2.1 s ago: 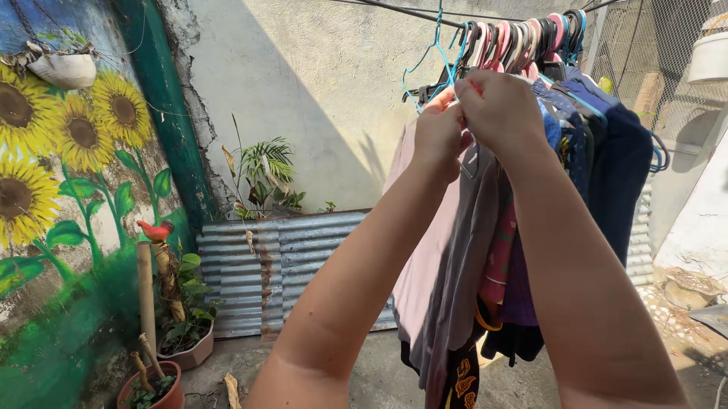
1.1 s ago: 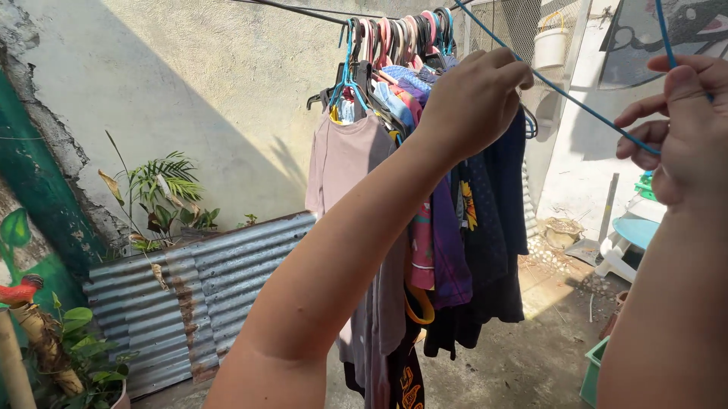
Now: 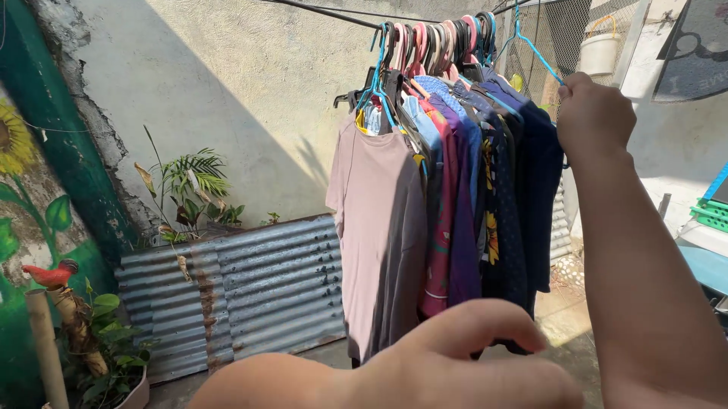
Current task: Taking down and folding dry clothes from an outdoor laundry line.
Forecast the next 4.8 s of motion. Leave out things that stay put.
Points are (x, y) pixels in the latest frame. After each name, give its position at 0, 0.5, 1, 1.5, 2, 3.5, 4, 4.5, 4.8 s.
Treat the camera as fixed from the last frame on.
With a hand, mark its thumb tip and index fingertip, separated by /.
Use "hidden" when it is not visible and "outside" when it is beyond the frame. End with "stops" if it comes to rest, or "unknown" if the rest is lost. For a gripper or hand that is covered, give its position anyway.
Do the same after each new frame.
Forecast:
blue wire hanger: (529, 70) (520, 80) (523, 87) (530, 99) (530, 99) (530, 99) (530, 99) hidden hidden
blue wire hanger: (377, 97) (377, 97) (377, 97) (371, 98) (369, 98) (338, 87) (290, 142) (216, 243) (183, 279)
brown printed T-shirt: (375, 233) (375, 233) (380, 240) (375, 249) (371, 250) (344, 249) (306, 295) (256, 376) (225, 399)
right hand: (564, 85)/(570, 86) (561, 92)/(563, 90) (493, 93)/(502, 89) (406, 140)/(400, 128) (416, 138)/(416, 129) (396, 142)/(406, 133) (328, 152)/(328, 127) (244, 201)/(260, 171) (224, 237)/(238, 230)

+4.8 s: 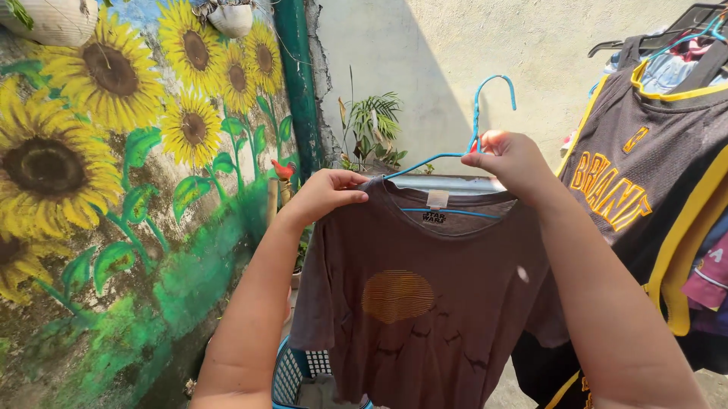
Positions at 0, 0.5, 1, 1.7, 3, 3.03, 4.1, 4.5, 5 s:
blue wire hanger: (461, 184) (421, 214) (412, 210) (407, 185) (672, 143) (688, 136) outside outside outside
brown printed T-shirt: (421, 295) (392, 285) (385, 283) (371, 332) (539, 292) (544, 285) (709, 270) (697, 264) (697, 251)
left hand: (366, 197)/(374, 185) (331, 197)/(334, 194) (301, 194)/(309, 195) (407, 252)/(412, 252) (602, 118)/(610, 134) (616, 110)/(624, 122) outside outside outside
right hand: (463, 164)/(473, 162) (431, 191)/(432, 191) (442, 195)/(442, 197) (467, 172)/(459, 185) (717, 264)/(708, 227) outside outside outside outside

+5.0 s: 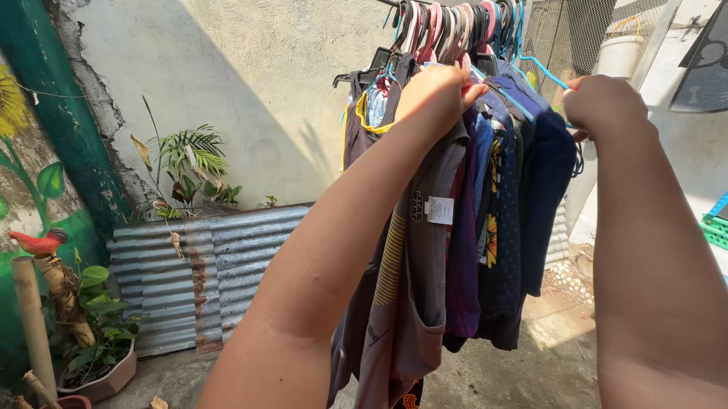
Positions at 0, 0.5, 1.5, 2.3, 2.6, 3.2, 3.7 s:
blue wire hanger: (535, 80) (578, 136) hidden hidden hidden hidden hidden
brown printed T-shirt: (409, 267) (393, 282) (190, 346) outside outside outside (135, 382)
left hand: (489, 90)/(464, 93) (470, 86)/(448, 92) (188, 111)/(190, 124) outside outside outside outside
right hand: (576, 94)/(567, 91) (590, 112)/(601, 102) (226, 319)/(240, 298) (217, 306)/(204, 298) (207, 306)/(207, 306) (185, 295)/(168, 288) (180, 294)/(175, 279)

